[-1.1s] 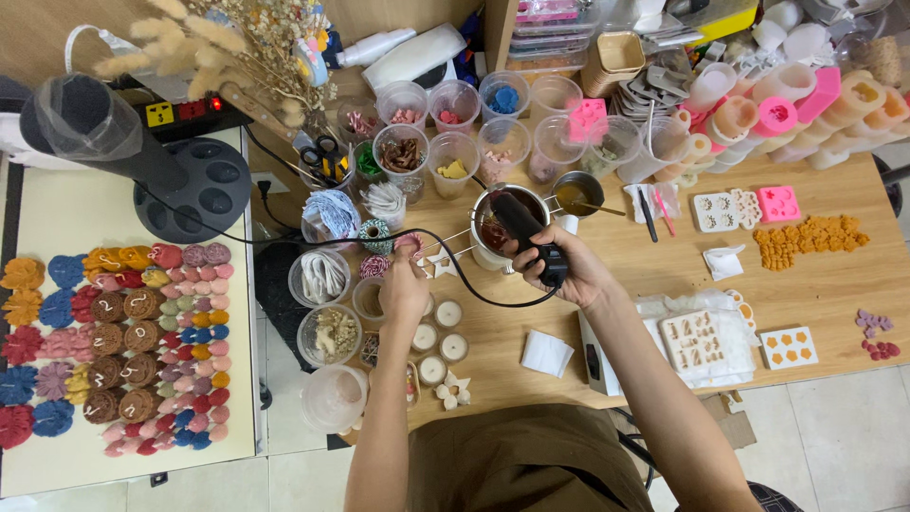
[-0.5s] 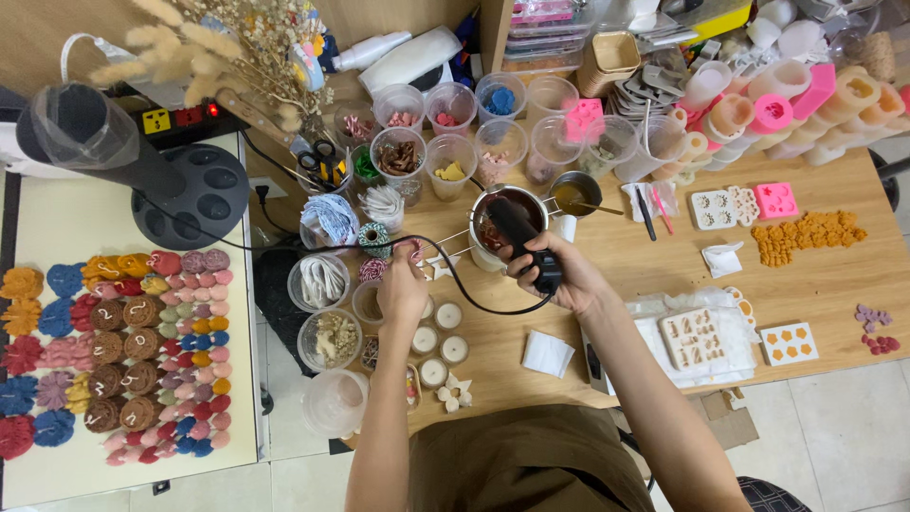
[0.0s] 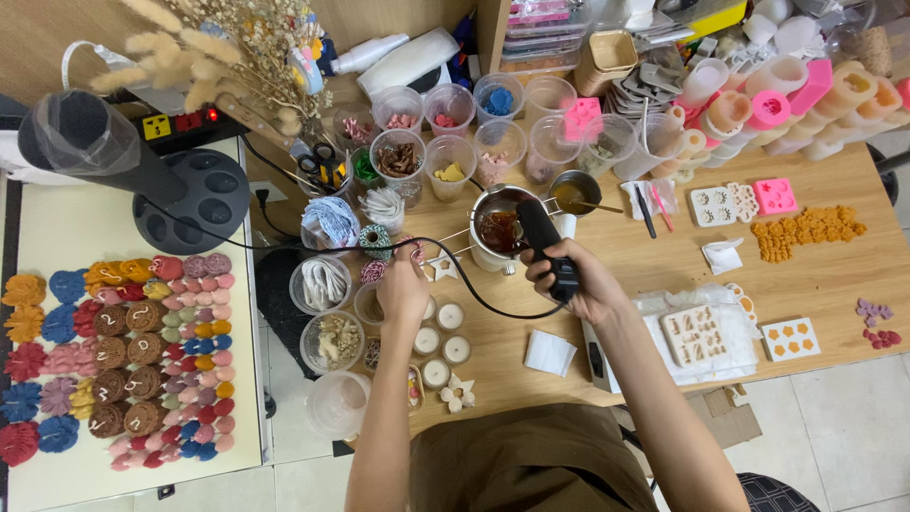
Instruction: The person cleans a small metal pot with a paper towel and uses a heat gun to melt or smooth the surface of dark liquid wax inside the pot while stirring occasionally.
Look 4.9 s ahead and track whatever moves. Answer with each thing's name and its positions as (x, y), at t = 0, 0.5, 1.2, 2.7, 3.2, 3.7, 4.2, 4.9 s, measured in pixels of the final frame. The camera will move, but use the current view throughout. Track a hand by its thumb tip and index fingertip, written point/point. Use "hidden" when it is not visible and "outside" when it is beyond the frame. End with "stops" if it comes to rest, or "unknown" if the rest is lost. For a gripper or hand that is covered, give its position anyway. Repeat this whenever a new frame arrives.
black corded heat gun: (547, 247) (531, 256) (522, 255) (534, 275) (525, 269) (529, 270) (530, 282) (558, 285)
left hand: (413, 261)/(414, 250) (413, 252)/(415, 243) (415, 256)/(413, 244) (420, 276)/(416, 268) (419, 278)/(415, 261) (420, 277)/(417, 263) (427, 284)/(422, 276) (470, 317)/(466, 312)
right hand: (551, 251)/(528, 247) (542, 260)/(510, 254) (535, 258)/(501, 253) (545, 277)/(513, 271) (535, 271)/(500, 262) (539, 271)/(504, 261) (540, 283)/(509, 276) (565, 309)/(537, 281)

